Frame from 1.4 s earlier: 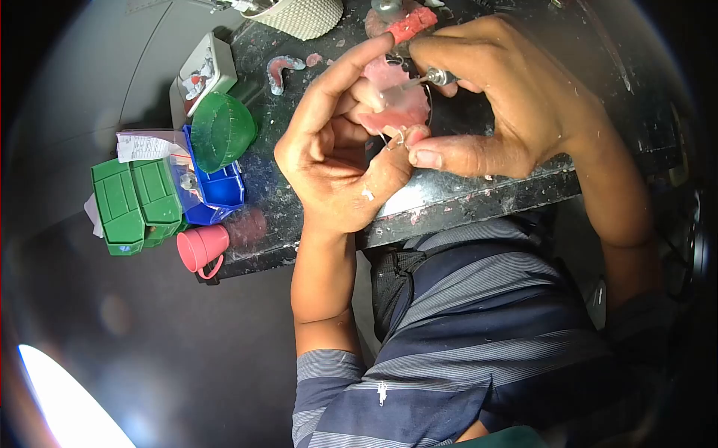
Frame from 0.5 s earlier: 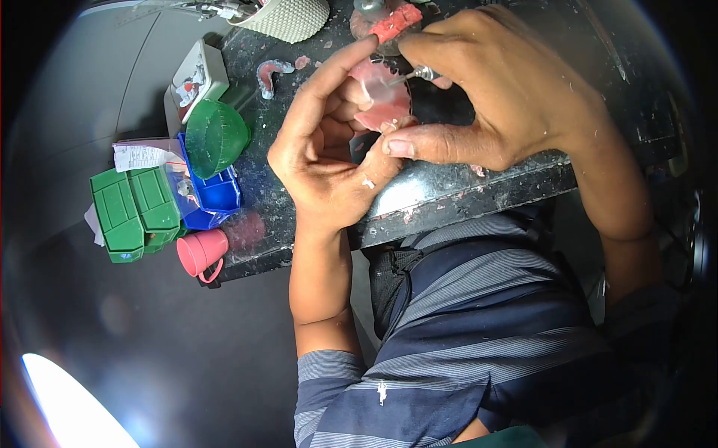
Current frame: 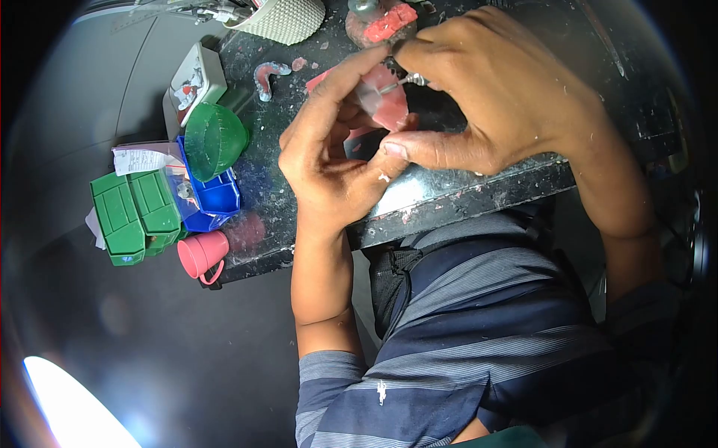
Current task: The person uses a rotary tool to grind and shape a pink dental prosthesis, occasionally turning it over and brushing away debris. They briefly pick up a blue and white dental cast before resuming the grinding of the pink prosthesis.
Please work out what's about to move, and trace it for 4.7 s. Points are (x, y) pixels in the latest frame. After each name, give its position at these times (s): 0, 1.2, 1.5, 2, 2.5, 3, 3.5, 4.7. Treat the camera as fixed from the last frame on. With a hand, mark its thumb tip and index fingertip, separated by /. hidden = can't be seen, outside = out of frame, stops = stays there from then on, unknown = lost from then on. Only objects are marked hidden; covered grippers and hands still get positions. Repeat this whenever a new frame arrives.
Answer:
pink partial denture: (384, 99) (373, 92) (373, 93) (378, 103) (380, 109) (384, 115) (389, 125) (389, 121)
rotary grinding handpiece: (417, 78) (441, 21) (451, 37) (442, 49) (432, 74) (437, 73) (438, 84) (435, 81)
left hand: (436, 140)/(371, 49) (402, 118)/(335, 44) (396, 119)/(333, 35) (341, 128)/(305, 78) (339, 125)/(307, 83) (347, 133)/(329, 74) (354, 126)/(331, 79) (355, 126)/(334, 80)
right hand: (409, 156)/(458, 84) (420, 84)/(444, 55) (411, 85)/(410, 62) (410, 149)/(436, 86) (422, 167)/(463, 105) (415, 160)/(461, 95) (415, 173)/(421, 115) (422, 178)/(444, 111)

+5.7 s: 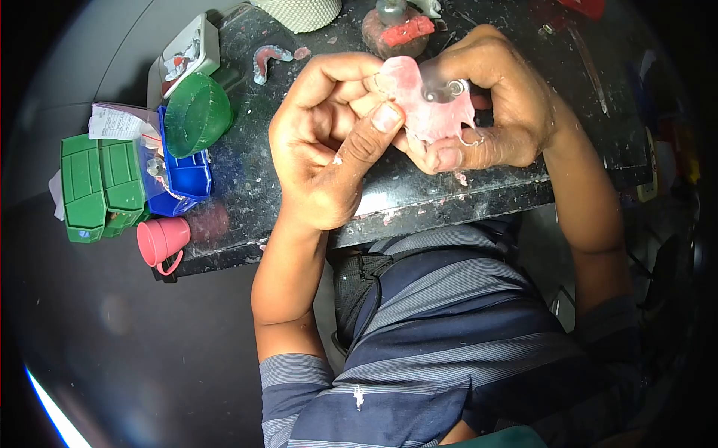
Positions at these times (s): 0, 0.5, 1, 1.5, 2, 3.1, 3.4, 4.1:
pink partial denture: (424, 112) (424, 111) (424, 108) (404, 91) (395, 101) (399, 106) (399, 106) (393, 99)
rotary grinding handpiece: (457, 87) (457, 88) (459, 86) (491, 57) (474, 74) (462, 88) (454, 84) (461, 77)
left hand: (391, 109)/(385, 63) (393, 107)/(383, 60) (387, 104)/(380, 61) (372, 90)/(368, 50) (360, 78)/(362, 53) (367, 94)/(372, 67) (369, 93)/(373, 66) (364, 86)/(369, 62)
right hand: (443, 170)/(427, 113) (444, 172)/(436, 118) (441, 168)/(437, 116) (446, 129)/(466, 85) (441, 147)/(441, 97) (438, 158)/(424, 116) (432, 154)/(422, 110) (428, 144)/(429, 103)

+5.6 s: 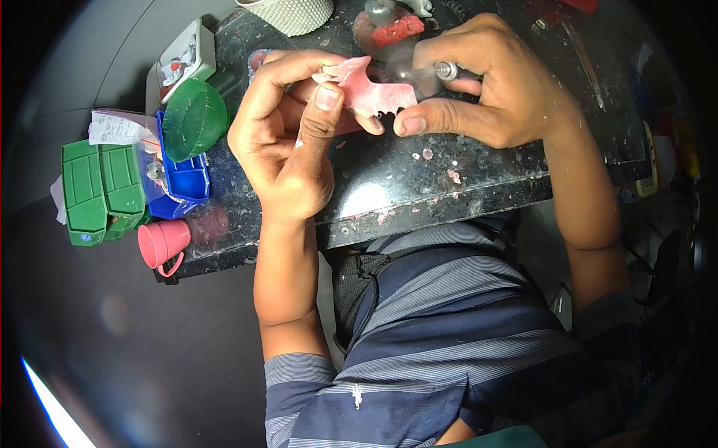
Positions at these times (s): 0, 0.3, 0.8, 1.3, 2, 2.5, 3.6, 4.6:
pink partial denture: (368, 93) (366, 90) (363, 89) (362, 87) stops
rotary grinding handpiece: (448, 71) (449, 68) (451, 67) (452, 64) (454, 58) stops
left hand: (335, 87)/(338, 59) (342, 97)/(334, 61) (339, 93)/(333, 59) (329, 87)/(321, 56) (329, 94)/(310, 62) (324, 95)/(306, 67) (326, 90)/(297, 58) (324, 94)/(299, 59)
right hand: (409, 135)/(402, 79) (411, 125)/(446, 95) (411, 121)/(452, 91) (410, 119)/(451, 91) (407, 112)/(450, 85) (411, 100)/(446, 80) (408, 110)/(424, 72) (405, 112)/(413, 64)

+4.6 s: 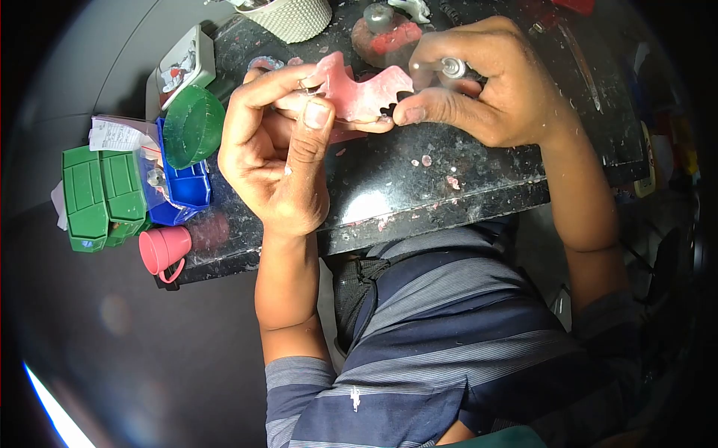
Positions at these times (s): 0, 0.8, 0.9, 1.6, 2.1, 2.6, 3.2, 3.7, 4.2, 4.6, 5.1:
pink partial denture: (357, 96) (357, 94) (357, 93) (358, 93) (366, 102) (380, 121) (370, 113) (344, 80) (372, 107) (388, 125) (388, 120)
rotary grinding handpiece: (454, 68) (456, 65) (456, 66) (458, 68) (454, 73) (443, 89) (452, 90) (470, 69) (496, 70) stops
left hand: (326, 105)/(301, 70) (321, 104)/(296, 64) (322, 104)/(296, 59) (318, 103)/(297, 55) (326, 106)/(325, 72) (345, 117)/(355, 89) (332, 109)/(339, 78) (308, 90)/(296, 52) (333, 105)/(335, 73) (351, 118)/(351, 98) (348, 111)/(346, 90)
right hand: (404, 121)/(412, 73) (405, 117)/(424, 77) (404, 116)/(422, 78) (405, 115)/(423, 79) (411, 142)/(428, 86) (418, 174)/(424, 107) (413, 159)/(423, 100) (401, 114)/(415, 88) (425, 126)/(409, 86) (430, 135)/(422, 112) (434, 128)/(411, 89)

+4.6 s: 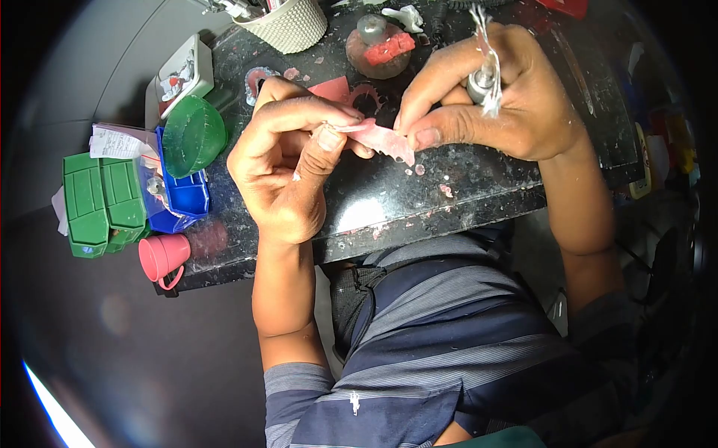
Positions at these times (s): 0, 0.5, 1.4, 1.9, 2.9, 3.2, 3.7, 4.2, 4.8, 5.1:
pink partial denture: (377, 138) (377, 133) (354, 117) (361, 131) (381, 151) (382, 151) (374, 158) (377, 158) (376, 149) (380, 152)
rotary grinding handpiece: (482, 84) (482, 81) (445, 85) (431, 101) (422, 128) (417, 129) (429, 135) (433, 138) (427, 131) (435, 136)
left hand: (342, 131)/(342, 112) (339, 125)/(337, 104) (316, 113)/(317, 81) (326, 115)/(339, 89) (356, 127)/(377, 106) (360, 132)/(381, 108) (354, 129)/(380, 117) (356, 128)/(382, 114) (353, 122)/(376, 107) (357, 126)/(381, 108)
right hand: (418, 146)/(410, 125) (422, 139)/(399, 102) (399, 145)/(400, 96) (406, 164)/(425, 109) (409, 190)/(403, 139) (410, 182)/(405, 142) (407, 197)/(430, 137) (400, 193)/(448, 137) (395, 189)/(444, 129) (394, 190)/(443, 131)

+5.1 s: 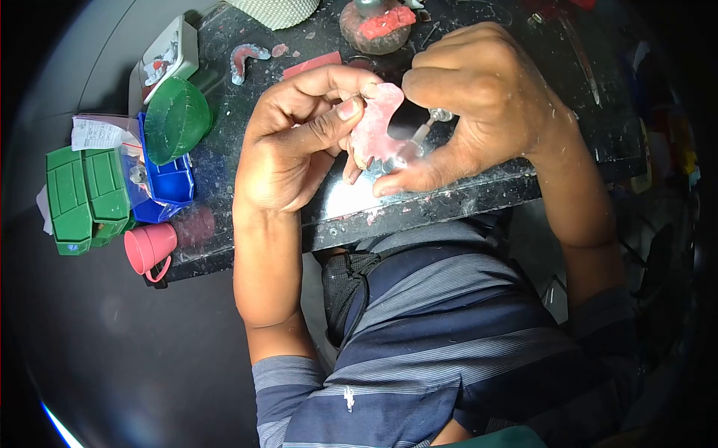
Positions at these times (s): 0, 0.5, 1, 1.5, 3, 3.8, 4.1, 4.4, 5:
pink partial denture: (377, 131) (378, 128) (379, 128) (380, 129) (409, 95) (377, 69) (372, 67) (380, 67) (363, 54)
rotary grinding handpiece: (441, 114) (427, 105) (441, 108) (436, 110) (468, 44) (425, 68) (426, 76) (431, 77) (466, 50)
left hand: (351, 101)/(379, 82) (349, 102)/(379, 84) (353, 99)/(382, 84) (355, 99)/(384, 87) (401, 125)/(385, 51) (396, 106)/(354, 30) (390, 101)/(352, 28) (394, 108)/(350, 26) (376, 105)/(332, 12)
right hand: (392, 173)/(450, 109) (395, 176)/(429, 107) (399, 174)/(439, 105) (405, 175)/(414, 112) (395, 88)/(385, 47) (394, 154)/(420, 75) (397, 141)/(427, 79) (395, 143)/(415, 80) (431, 136)/(468, 86)

